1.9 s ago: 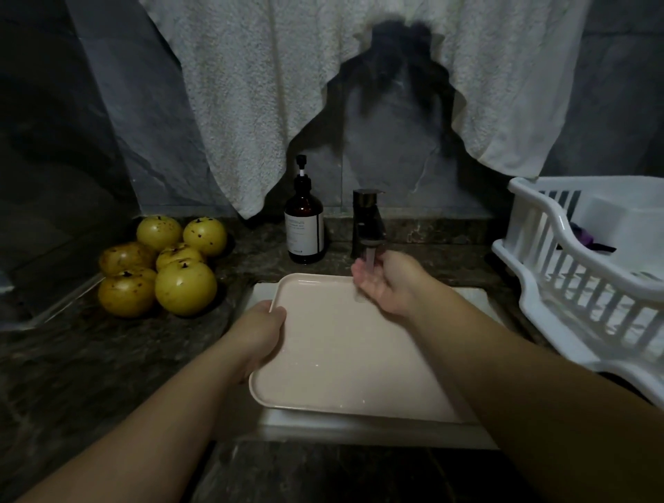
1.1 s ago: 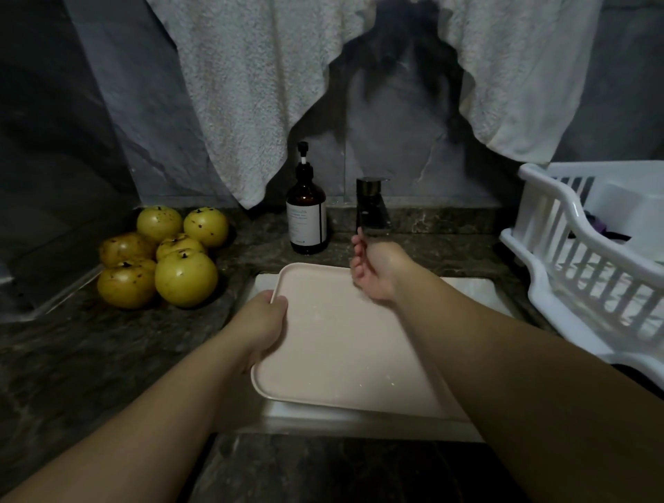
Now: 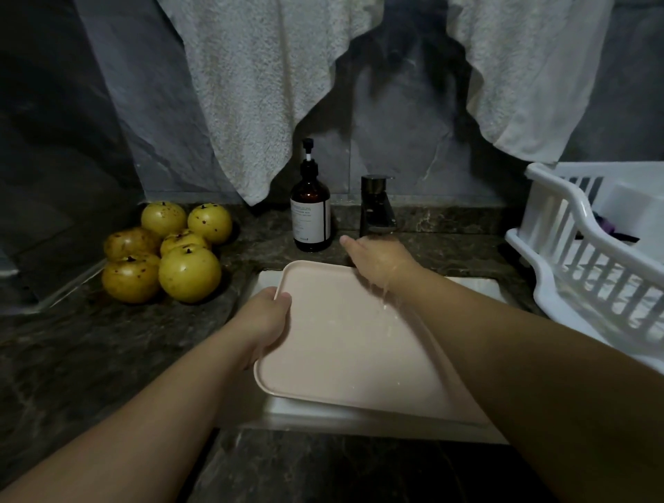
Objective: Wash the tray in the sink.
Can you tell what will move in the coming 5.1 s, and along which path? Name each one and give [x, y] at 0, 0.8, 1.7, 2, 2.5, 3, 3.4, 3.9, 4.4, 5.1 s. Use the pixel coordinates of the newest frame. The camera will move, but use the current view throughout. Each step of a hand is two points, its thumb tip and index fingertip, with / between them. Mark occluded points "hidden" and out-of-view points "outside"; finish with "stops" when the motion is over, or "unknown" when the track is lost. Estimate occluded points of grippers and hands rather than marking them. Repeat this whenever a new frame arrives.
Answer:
pale pink rectangular tray: [365, 337] [370, 329] [390, 320] [395, 320] [388, 334] [379, 339] [381, 340] [389, 333] [388, 341] [381, 340]
left hand: [284, 289]/[287, 293] [283, 288]/[286, 292] [288, 312]/[296, 317] [294, 311]/[299, 322] [296, 315]/[288, 325] [278, 306]/[282, 311] [278, 334]/[292, 311] [289, 324]/[290, 328] [292, 320]/[284, 328] [294, 309]/[287, 296]
right hand: [344, 234]/[353, 266] [396, 275]/[389, 263] [481, 293]/[482, 299] [481, 285]/[487, 293] [481, 323]/[484, 324] [489, 351]/[483, 352] [486, 341]/[477, 344] [479, 311]/[478, 309] [481, 324]/[491, 324] [483, 348]/[474, 345]

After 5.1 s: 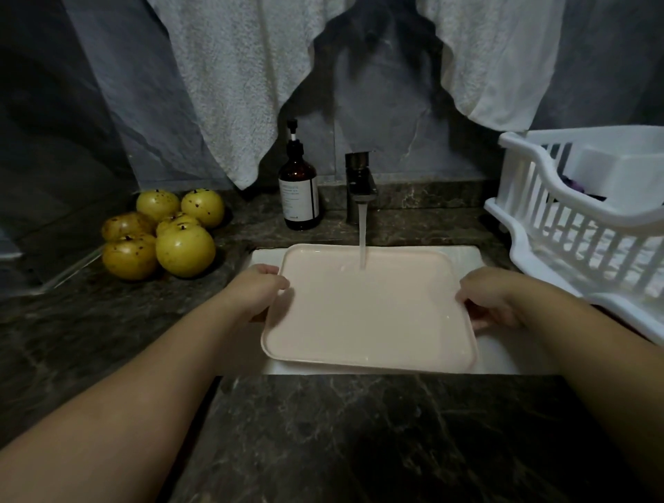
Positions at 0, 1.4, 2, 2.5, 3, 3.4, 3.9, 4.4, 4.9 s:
pale pink rectangular tray: [369, 306] [366, 279] [371, 297] [380, 302] [387, 298] [386, 288] [368, 282] [359, 281] [359, 282]
left hand: [286, 281]/[280, 271] [268, 287]/[280, 277] [281, 283]/[287, 288] [291, 289]/[294, 292] [290, 275]/[297, 297] [288, 265]/[296, 287] [276, 266]/[291, 243] [270, 261]/[275, 234] [269, 262]/[270, 236]
right hand: [465, 306]/[457, 306] [446, 281]/[448, 290] [443, 259]/[453, 276] [461, 263]/[467, 268] [460, 249]/[463, 250] [465, 246]/[458, 251] [458, 272]/[452, 254] [453, 283]/[445, 258] [449, 281]/[444, 258]

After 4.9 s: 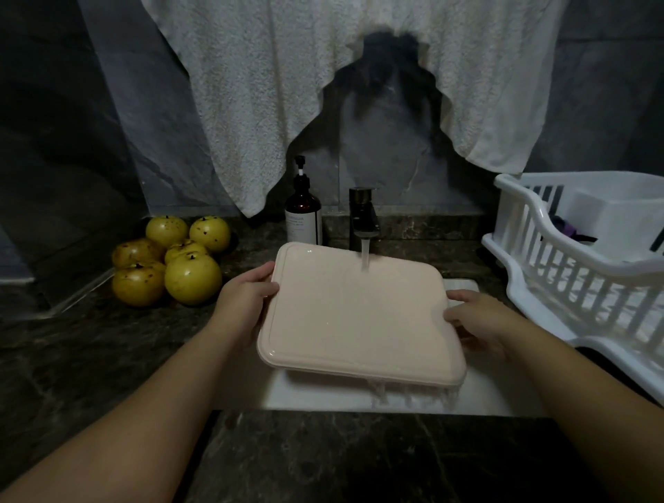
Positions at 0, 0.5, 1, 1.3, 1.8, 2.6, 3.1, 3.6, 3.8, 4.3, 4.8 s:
pale pink rectangular tray: [360, 313] [384, 304] [386, 306] [390, 312] [378, 337] [367, 335] [361, 336] [364, 317] [369, 318] [365, 317] [368, 323]
left hand: [274, 292]/[275, 266] [296, 314]/[307, 288] [302, 326]/[313, 298] [302, 326]/[296, 303] [289, 326]/[292, 324] [286, 303]/[294, 293] [283, 293]/[281, 276] [282, 291]/[291, 288] [285, 290]/[295, 293] [282, 285]/[295, 286] [286, 284]/[300, 287]
right hand: [448, 315]/[443, 292] [461, 272]/[463, 260] [460, 268]/[463, 255] [461, 275]/[462, 261] [452, 308]/[452, 300] [446, 326]/[448, 333] [440, 335]/[437, 341] [444, 298]/[446, 284] [448, 290]/[448, 280] [355, 206]/[360, 188] [419, 227]/[416, 209]

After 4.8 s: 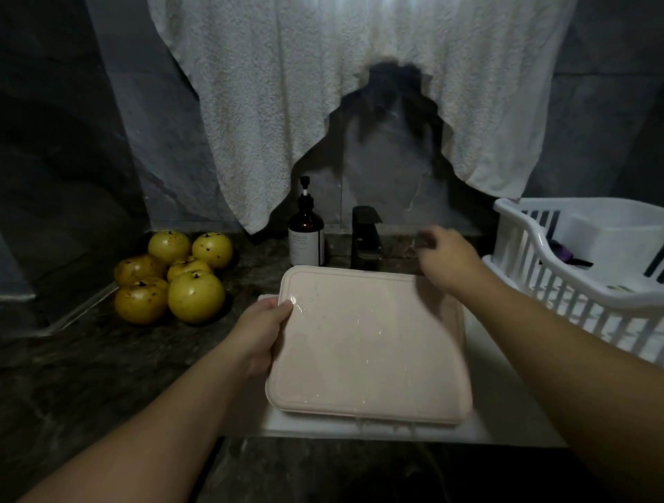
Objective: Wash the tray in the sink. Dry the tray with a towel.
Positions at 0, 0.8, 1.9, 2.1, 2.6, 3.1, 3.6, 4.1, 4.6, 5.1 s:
pale pink rectangular tray: [369, 343] [376, 338] [375, 314] [378, 260] [367, 278] [360, 280] [394, 230] [400, 225] [398, 225] [412, 225]
dark gray and purple cloth: [560, 251] [560, 251] [560, 251] [560, 251] [560, 251] [560, 251] [560, 251] [545, 245] [559, 247] [545, 246]
left hand: [289, 304]/[302, 307] [272, 330]/[290, 340] [232, 354]/[256, 289] [244, 280]/[247, 240] [256, 249]/[267, 253] [268, 245]/[276, 246] [302, 205]/[311, 207] [327, 202]/[334, 207] [325, 203]/[329, 202] [333, 203]/[345, 205]
right hand: [421, 249]/[417, 232] [476, 346]/[470, 330] [508, 349]/[484, 308] [505, 274]/[497, 251] [486, 295]/[496, 281] [506, 345]/[471, 321] [564, 216]/[547, 202] [538, 256]/[534, 249] [551, 222]/[550, 223] [545, 257]/[545, 241]

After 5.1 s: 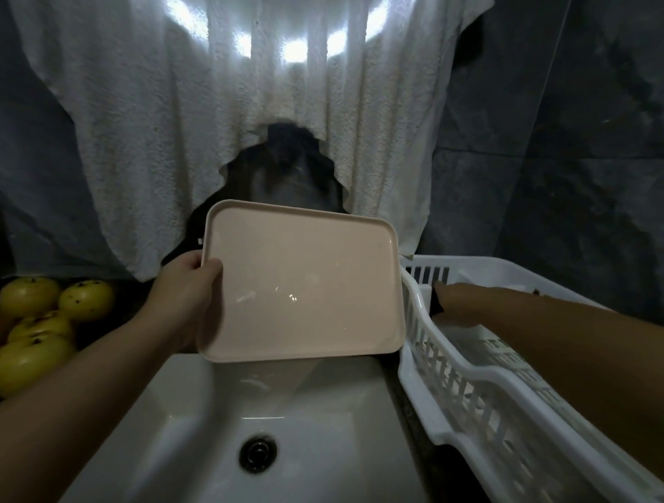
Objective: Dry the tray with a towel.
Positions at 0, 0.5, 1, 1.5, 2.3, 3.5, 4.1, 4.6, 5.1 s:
pale pink rectangular tray: [302, 283] [283, 270] [239, 285] [176, 359] [237, 360] [221, 351] [220, 376] [229, 409] [229, 390]
dark gray and purple cloth: [436, 302] [439, 255] [334, 224] [244, 328] [14, 455] [57, 417] [271, 286] [154, 321] [127, 358]
left hand: [216, 258]/[230, 261] [196, 246]/[206, 247] [93, 261]/[114, 264] outside/[42, 325] [40, 323]/[84, 332] [37, 319]/[74, 336] [29, 311]/[67, 329] [71, 327]/[104, 350] [42, 322]/[81, 343]
right hand: [434, 313]/[437, 297] [442, 250]/[455, 247] [332, 233]/[335, 191] [246, 335]/[263, 291] [31, 493]/[20, 427] [78, 433]/[85, 383] [282, 273]/[294, 254] [177, 311]/[183, 278] [152, 347]/[149, 306]

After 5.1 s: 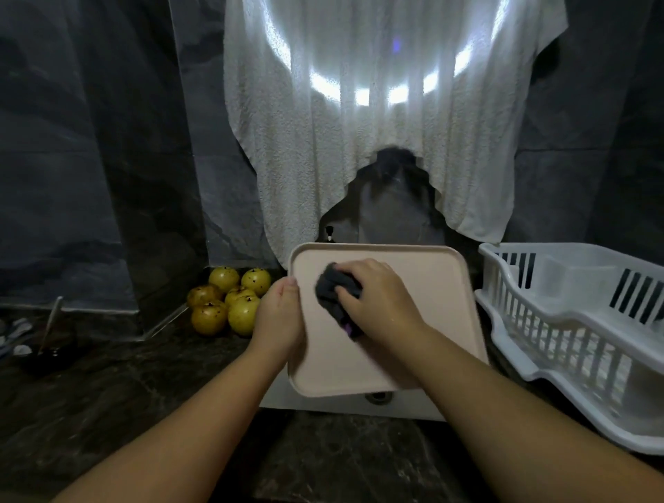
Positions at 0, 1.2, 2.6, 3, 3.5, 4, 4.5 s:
pale pink rectangular tray: [384, 318] [367, 315] [381, 325] [356, 323] [358, 320] [347, 296] [328, 277]
dark gray and purple cloth: [336, 292] [374, 299] [382, 254] [413, 248] [409, 221] [444, 228] [430, 318]
left hand: [286, 276]/[306, 287] [292, 270]/[304, 284] [316, 261]/[311, 241] [297, 258]/[293, 267] [328, 259]/[324, 266] [295, 230]/[295, 255] [256, 250]/[271, 254]
right hand: [343, 289]/[338, 268] [378, 282]/[374, 269] [382, 270]/[364, 239] [418, 266]/[397, 237] [400, 234]/[388, 201] [432, 237]/[434, 206] [416, 320]/[422, 296]

